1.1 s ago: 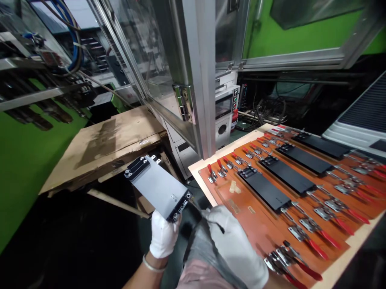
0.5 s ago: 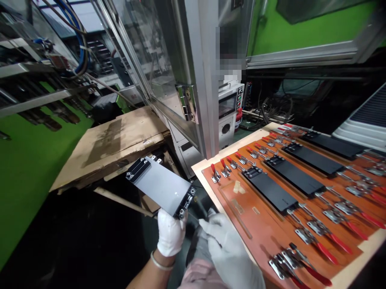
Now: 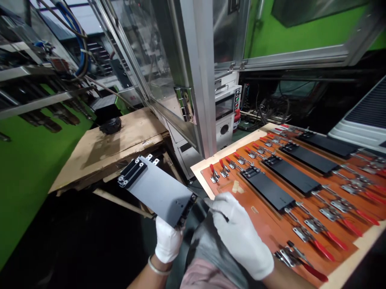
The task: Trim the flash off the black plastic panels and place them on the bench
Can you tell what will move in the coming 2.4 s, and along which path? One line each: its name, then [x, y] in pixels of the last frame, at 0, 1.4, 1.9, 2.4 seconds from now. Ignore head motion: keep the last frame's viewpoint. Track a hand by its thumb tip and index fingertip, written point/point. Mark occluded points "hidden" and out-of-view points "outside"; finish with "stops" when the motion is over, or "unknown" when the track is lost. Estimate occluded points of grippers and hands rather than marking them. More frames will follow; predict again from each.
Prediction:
black plastic panel: [158, 191] [164, 186] [174, 194] [188, 213]
thin metal trimming tool: [215, 209] [204, 225] [208, 203] [210, 204]
left hand: [181, 211]/[181, 202] [182, 208]/[186, 200] [184, 214]/[192, 206] [183, 205]/[188, 202]
right hand: [219, 211]/[208, 217] [214, 230]/[201, 230] [214, 208]/[207, 205] [201, 219]/[198, 215]

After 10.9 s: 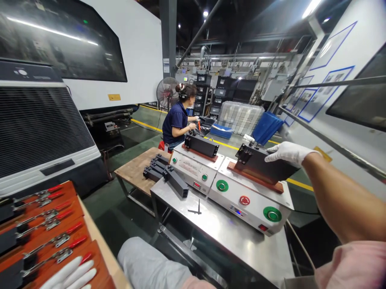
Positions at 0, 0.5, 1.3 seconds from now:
black plastic panel: [265, 163] [253, 166] [262, 170]
right hand: [269, 151]/[270, 149] [251, 174]/[250, 173] [274, 214]/[274, 220]

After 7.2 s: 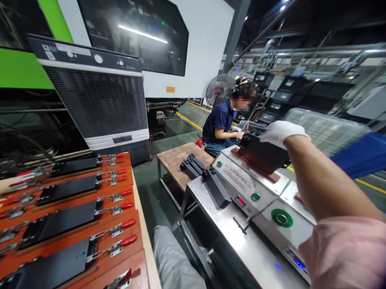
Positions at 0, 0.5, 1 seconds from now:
black plastic panel: [263, 153] [200, 197] outside

